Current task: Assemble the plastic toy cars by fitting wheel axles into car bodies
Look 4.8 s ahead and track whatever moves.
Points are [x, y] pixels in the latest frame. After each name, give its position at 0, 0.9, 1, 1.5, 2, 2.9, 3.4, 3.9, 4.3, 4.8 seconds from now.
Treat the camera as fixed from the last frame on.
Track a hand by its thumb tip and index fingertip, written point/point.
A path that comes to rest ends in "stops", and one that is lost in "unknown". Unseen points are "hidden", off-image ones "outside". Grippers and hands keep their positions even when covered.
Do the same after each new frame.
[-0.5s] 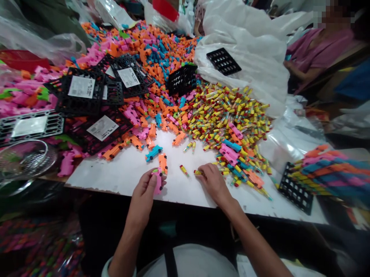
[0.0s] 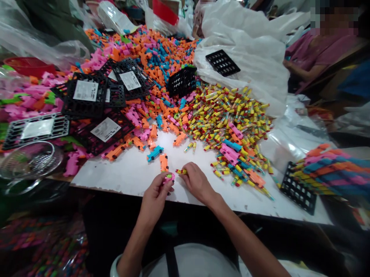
pink toy car body: [169, 178] [181, 188] [176, 185] [178, 186] [182, 196] [231, 153] stops
orange toy car body: [164, 162] [164, 162] [164, 162] [164, 162] [164, 162] [164, 160] [178, 178] [181, 178] [183, 184] [237, 138]
blue toy car body: [154, 154] [154, 154] [154, 154] [154, 154] [154, 154] [154, 154] [154, 154] [154, 154] [154, 154] [185, 155]
bunch of yellow inserts with red caps: [182, 172] [189, 178] [195, 176] [190, 184] [195, 201] [249, 167] [191, 174] [189, 177] [189, 185] hidden
left hand: [173, 180]/[171, 174] [181, 190]/[184, 187] [178, 187]/[180, 185] [178, 188]/[180, 187] [183, 193]/[183, 197] [170, 161]/[157, 155] [176, 179]/[177, 177] [178, 181]/[182, 177] [180, 185]/[183, 183] [184, 157]/[187, 148]
right hand: [182, 174]/[182, 175] [183, 181]/[183, 175] [190, 181]/[188, 176] [190, 187]/[183, 181] [187, 200]/[186, 196] [239, 160]/[244, 149] [188, 177]/[187, 172] [189, 179]/[185, 177] [186, 191]/[188, 188] [239, 151]/[245, 144]

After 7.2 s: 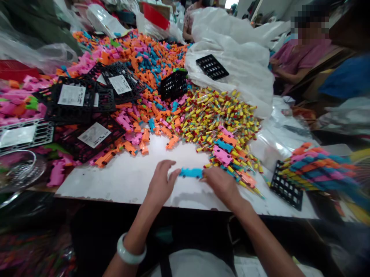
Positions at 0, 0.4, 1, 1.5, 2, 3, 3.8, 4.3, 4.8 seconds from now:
blue toy car body: [191, 173] [235, 150] stops
orange toy car body: [173, 142] [176, 144] [172, 173] [177, 182] [179, 188] [225, 132] [225, 132] hidden hidden
yellow insert with red cap: hidden [211, 174] [194, 174] [187, 179] [187, 189] hidden hidden hidden hidden
left hand: [176, 168]/[176, 163] [176, 146]/[173, 143] [173, 174]/[175, 173] [177, 183]/[179, 181] [176, 184]/[178, 187] [149, 150]/[150, 143] [164, 178]/[169, 165] [171, 179]/[171, 175] [168, 180]/[168, 175]
right hand: [204, 178]/[203, 174] [213, 169]/[212, 167] [195, 175]/[193, 175] [189, 182]/[184, 180] [183, 192]/[183, 190] [201, 165]/[196, 156] [170, 173]/[163, 170] [196, 140]/[190, 128] [194, 161]/[180, 145]

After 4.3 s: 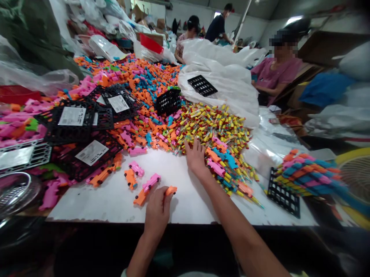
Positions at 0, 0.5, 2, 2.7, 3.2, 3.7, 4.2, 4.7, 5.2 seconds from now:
orange toy car body: [171, 191] [168, 191] [167, 191] [169, 201] [169, 203] [169, 206] [179, 209] [229, 140] [229, 140]
pink toy car body: [151, 182] [151, 182] [151, 182] [151, 182] [151, 182] [151, 182] [151, 182] [155, 181] [156, 189]
bunch of yellow inserts with red caps: hidden hidden [168, 160] [181, 197] [180, 198] [176, 205] [186, 207] [217, 164] [188, 170]
left hand: [170, 194]/[170, 190] [167, 195]/[167, 190] [167, 194]/[167, 189] [168, 205]/[170, 197] [166, 206]/[170, 199] [166, 201]/[169, 202] [176, 204]/[179, 207] [154, 184]/[153, 179] [157, 190]/[157, 187]
right hand: [193, 152]/[187, 141] [192, 173]/[178, 159] [169, 159]/[167, 160] [181, 201]/[177, 198] [178, 204]/[175, 201] [176, 206]/[177, 206] [183, 214]/[184, 210] [213, 163]/[211, 158] [187, 174]/[188, 170]

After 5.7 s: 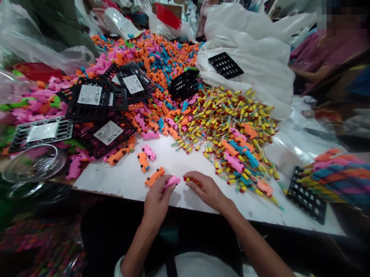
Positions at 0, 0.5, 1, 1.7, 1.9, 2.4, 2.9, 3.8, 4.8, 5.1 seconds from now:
pink toy car body: [172, 182] [176, 185] [179, 191] [243, 136] [247, 138] stops
orange toy car body: [154, 177] [154, 177] [154, 177] [158, 175] [171, 177] [179, 185] [181, 186] [230, 149] stops
orange toy car body: [143, 162] [143, 162] [143, 162] [143, 162] [143, 162] [143, 162] [143, 162] [143, 159] [180, 184] [181, 192]
bunch of yellow inserts with red caps: [190, 180] [185, 184] [186, 186] [188, 190] [188, 191] [194, 184] [191, 186] hidden [189, 184] hidden
left hand: [174, 182]/[175, 179] [176, 186]/[179, 184] [179, 190]/[181, 190] [158, 178]/[153, 173] [176, 178]/[166, 171] [178, 187]/[180, 183] [179, 188]/[181, 186] [152, 160]/[136, 153] [176, 185]/[178, 183] [179, 191]/[181, 191]
right hand: [188, 183]/[183, 177] [185, 186]/[181, 185] [184, 196]/[188, 194] [243, 153]/[245, 139] [178, 197]/[178, 180] [190, 189]/[186, 180] [188, 191]/[184, 185] [247, 149]/[250, 137] [188, 189]/[180, 182] [186, 201]/[186, 205]

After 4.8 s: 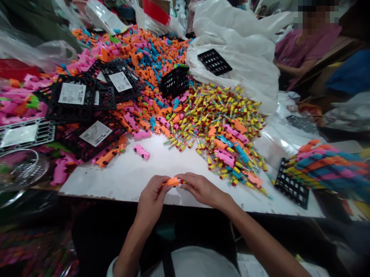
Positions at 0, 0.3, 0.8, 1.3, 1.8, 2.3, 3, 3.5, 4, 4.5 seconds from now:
orange toy car body: [173, 182] [175, 190] [177, 188] [223, 131] [223, 131] [223, 131] [223, 131] hidden hidden hidden
pink toy car body: [142, 152] [142, 152] [142, 152] [143, 152] [170, 177] [171, 179] [172, 183] [227, 129] stops
black plastic rack with white label: [96, 133] [96, 133] [96, 133] [96, 133] [96, 133] [96, 133] [96, 133] [96, 133] [95, 129] [91, 123]
left hand: [169, 184]/[172, 181] [173, 189]/[175, 189] [174, 184]/[177, 186] [152, 154]/[138, 145] [174, 178]/[171, 174] [174, 179]/[172, 176] [173, 179]/[171, 179] [109, 155]/[91, 151] [100, 144]/[79, 139] [88, 135]/[71, 134]
right hand: [182, 187]/[174, 180] [180, 199]/[181, 203] [180, 194]/[182, 194] [208, 160]/[209, 148] [181, 179]/[177, 171] [182, 181]/[177, 179] [180, 186]/[178, 186] [223, 142]/[235, 125] [112, 181]/[102, 176] [98, 159]/[90, 155]

